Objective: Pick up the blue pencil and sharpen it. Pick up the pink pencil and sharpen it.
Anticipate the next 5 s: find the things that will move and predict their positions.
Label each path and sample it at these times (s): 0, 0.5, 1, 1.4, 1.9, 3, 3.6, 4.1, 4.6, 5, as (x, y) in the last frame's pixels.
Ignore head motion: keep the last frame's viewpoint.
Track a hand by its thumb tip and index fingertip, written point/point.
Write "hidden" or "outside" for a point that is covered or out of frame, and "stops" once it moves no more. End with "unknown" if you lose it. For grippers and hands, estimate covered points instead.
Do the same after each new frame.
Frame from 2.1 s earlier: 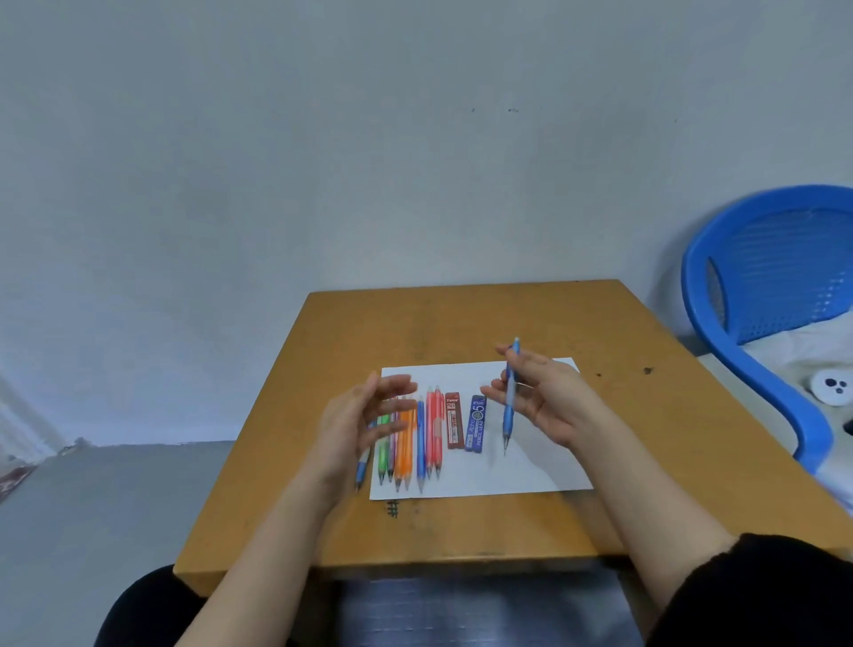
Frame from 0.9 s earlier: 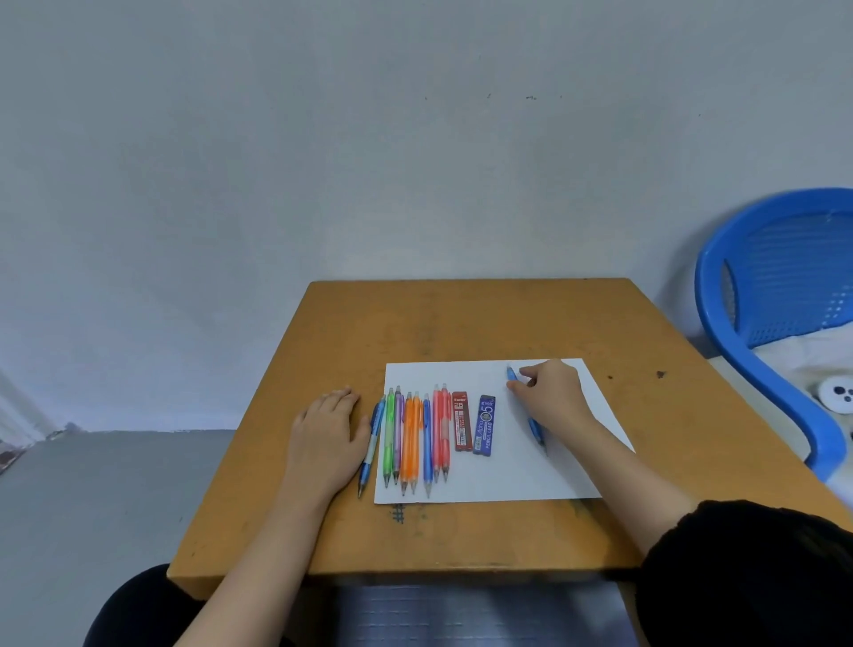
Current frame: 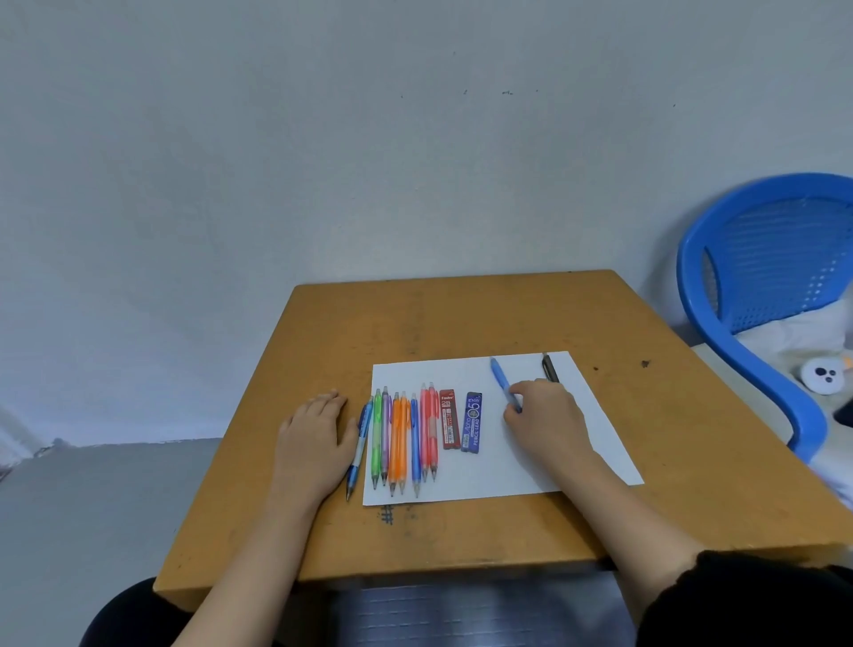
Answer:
light blue mechanical pencil: (513, 398) (537, 389) (552, 387) (550, 389) (540, 376) stops
pink mechanical pencil: (433, 430) (433, 430) (433, 430) (433, 430) (433, 430) (431, 417) (443, 406) (445, 405) (454, 397) (450, 397)
left hand: (356, 412)/(342, 386) (354, 411)/(342, 386) (354, 412)/(342, 386) (354, 411)/(342, 385) (354, 412)/(344, 387) (354, 409)/(343, 382) (362, 399)/(361, 393) (442, 418)/(423, 397) (423, 423)/(423, 390) (417, 419)/(416, 387)
right hand: (517, 392)/(511, 383) (541, 405)/(539, 410) (550, 390)/(551, 367) (546, 386)/(552, 360) (447, 404)/(460, 357) (424, 388)/(426, 366) (451, 374)/(455, 354) (473, 374)/(476, 363) (479, 378)/(479, 369) (490, 372)/(477, 370)

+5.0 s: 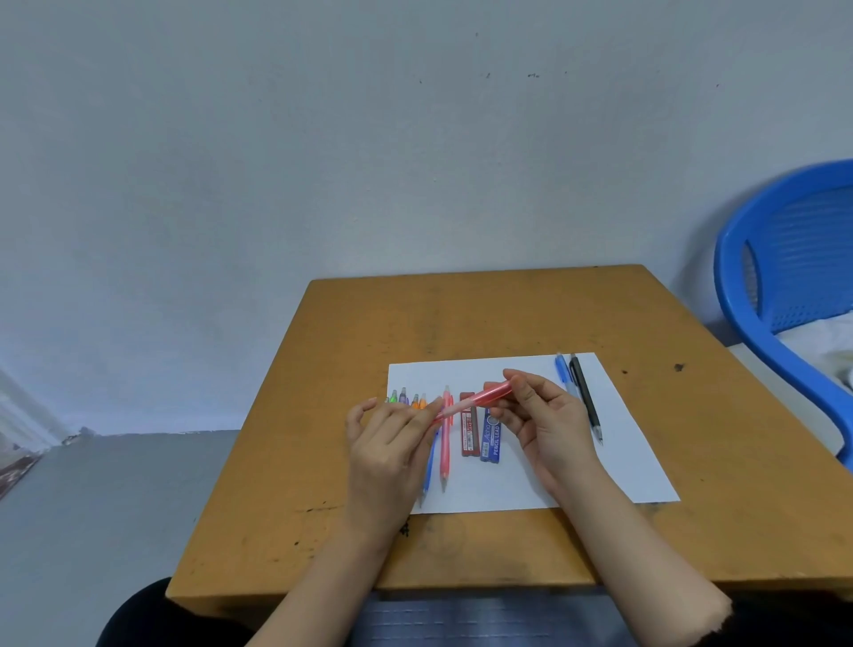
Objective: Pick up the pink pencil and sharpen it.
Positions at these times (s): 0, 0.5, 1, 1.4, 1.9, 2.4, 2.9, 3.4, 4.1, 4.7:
pink mechanical pencil: (471, 403) (461, 395) (454, 394) (453, 394) (456, 398) (463, 403) (454, 399) (455, 400) (456, 400) (469, 405)
small clear pencil cap: (514, 382) (515, 375) (513, 401) (511, 403) hidden hidden hidden hidden (516, 407) (516, 407)
tiny pencil eraser plug: hidden (507, 371) (501, 367) (500, 368) (503, 371) (512, 377) (531, 375) (519, 403) stops
right hand: (513, 378)/(499, 375) (521, 373)/(511, 369) (518, 398)/(517, 385) (516, 404)/(511, 388) (511, 382)/(511, 366) (517, 375)/(513, 372) (540, 370)/(533, 372) (528, 391)/(524, 394) (538, 389)/(525, 380) (496, 390)/(494, 368)

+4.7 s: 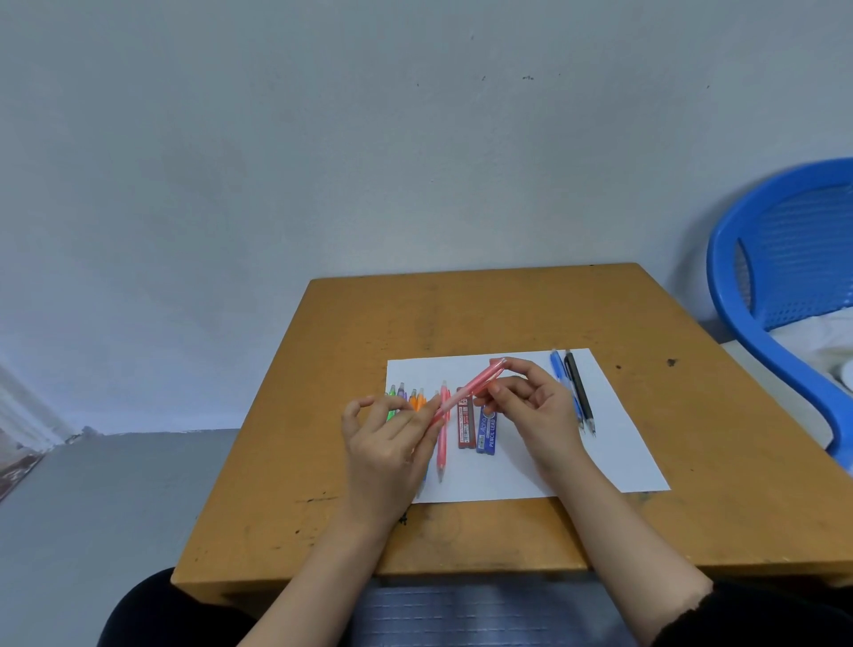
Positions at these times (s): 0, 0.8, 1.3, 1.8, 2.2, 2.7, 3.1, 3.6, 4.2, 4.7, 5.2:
pink mechanical pencil: (462, 394) (480, 398) (536, 399) (530, 433) (529, 431) (532, 455) stops
red pencil lead case: (465, 419) (465, 419) (465, 419) (465, 419) (465, 419) (465, 419) (464, 417) (457, 400) (442, 402) (436, 416) (434, 414)
left hand: (436, 413)/(433, 394) (450, 423)/(442, 411) (360, 391)/(360, 371) (353, 407)/(346, 387) (360, 411)/(348, 387) (360, 411)/(348, 388) (359, 410)/(349, 387) (356, 407)/(349, 387) (441, 433)/(416, 395) (429, 434)/(422, 405) (426, 427)/(420, 403)
right hand: (491, 383)/(489, 362) (501, 377)/(501, 347) (547, 368)/(541, 352) (538, 393)/(526, 386) (533, 388)/(522, 382) (513, 382)/(503, 369) (451, 450)/(457, 383) (446, 407)/(445, 358) (461, 383)/(469, 374) (465, 395)/(454, 377) (475, 386)/(455, 375)

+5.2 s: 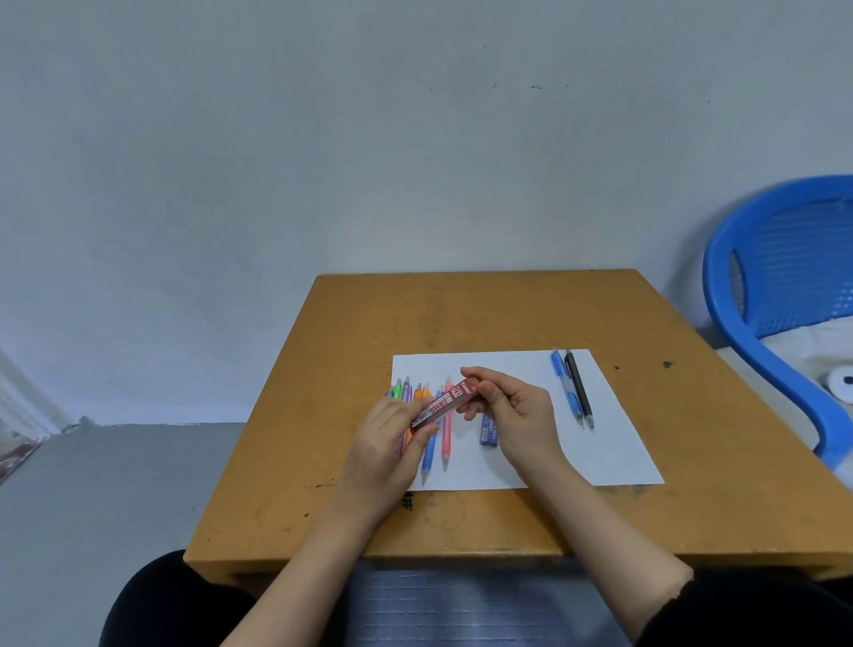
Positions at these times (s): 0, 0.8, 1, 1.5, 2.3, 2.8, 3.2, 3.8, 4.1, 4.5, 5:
red pencil lead case: (444, 403) (443, 405) (433, 396) (470, 363) (483, 390) (483, 396) (485, 395) (475, 399) (475, 400) (482, 395) (483, 393)
left hand: (435, 416)/(427, 395) (431, 414)/(425, 396) (425, 409)/(419, 390) (409, 369)/(428, 360) (385, 376)/(447, 395) (387, 381)/(446, 404) (388, 383)/(448, 407) (390, 388)/(450, 410) (391, 386)/(451, 405) (419, 397)/(443, 404) (448, 412)/(448, 413)
right hand: (481, 379)/(463, 368) (487, 381)/(458, 376) (459, 372)/(443, 366) (477, 371)/(457, 349) (500, 383)/(483, 374) (503, 385)/(482, 371) (504, 382)/(483, 358) (498, 387)/(476, 370) (497, 386)/(479, 376) (499, 385)/(485, 372) (501, 385)/(486, 372)

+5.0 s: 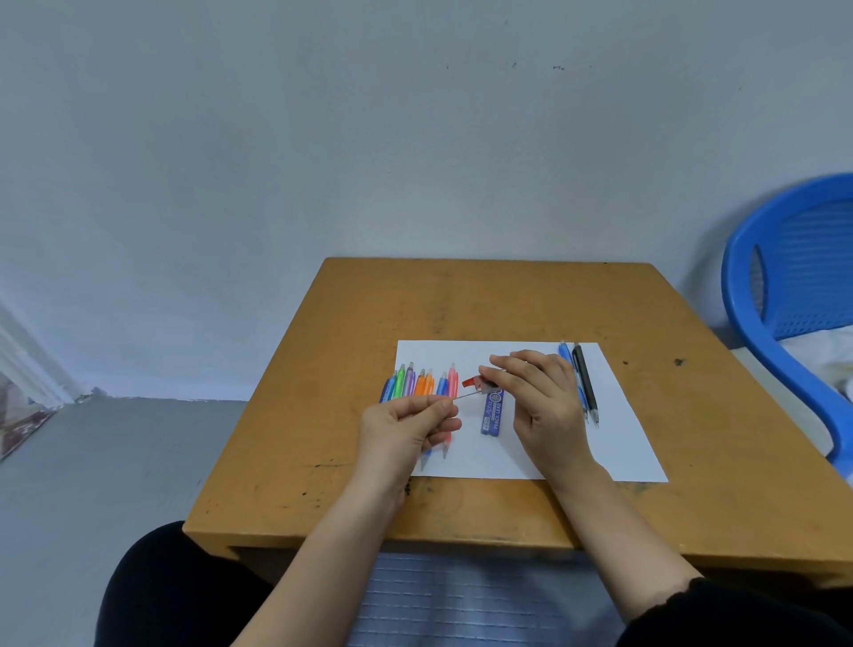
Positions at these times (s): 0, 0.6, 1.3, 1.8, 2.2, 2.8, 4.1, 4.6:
red pencil lead case: (486, 382) (501, 371) (518, 362) (541, 348) (544, 356) (539, 361) (475, 401) (473, 404)
thin pencil lead: (461, 396) (451, 377) (427, 371) hidden hidden hidden hidden hidden
left hand: (449, 399)/(450, 400) (424, 376)/(426, 379) (406, 371)/(412, 365) (397, 392)/(399, 378) (368, 388)/(370, 377) stops
right hand: (505, 374)/(491, 360) (522, 368)/(507, 353) (530, 365)/(520, 344) (538, 361)/(542, 323) (532, 360)/(543, 320) (527, 360)/(530, 330) (464, 368)/(463, 358) (456, 370)/(460, 359)

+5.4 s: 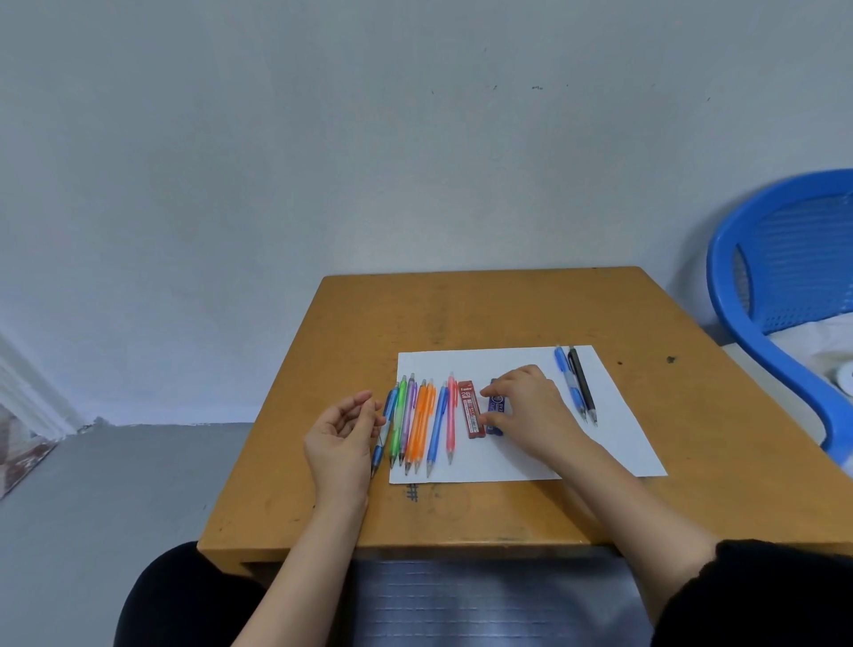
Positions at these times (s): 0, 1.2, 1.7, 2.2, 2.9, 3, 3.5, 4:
pink mechanical pencil: (549, 426) (549, 426) (547, 403) (523, 368) (516, 370) (518, 366) stops
thin pencil lead: hidden hidden hidden hidden (428, 373) (431, 371) (442, 384) (445, 387)
left hand: (369, 401)/(371, 392) (368, 377)/(368, 371) (398, 387)/(396, 384) (394, 388)/(391, 384) (400, 387)/(396, 386) (404, 389)/(402, 386) (412, 394)/(410, 393) (413, 396)/(413, 394)
right hand: (475, 406)/(480, 377) (524, 395)/(516, 368) (536, 387)/(532, 395) (505, 371)/(501, 344) (497, 394)/(493, 371) stops

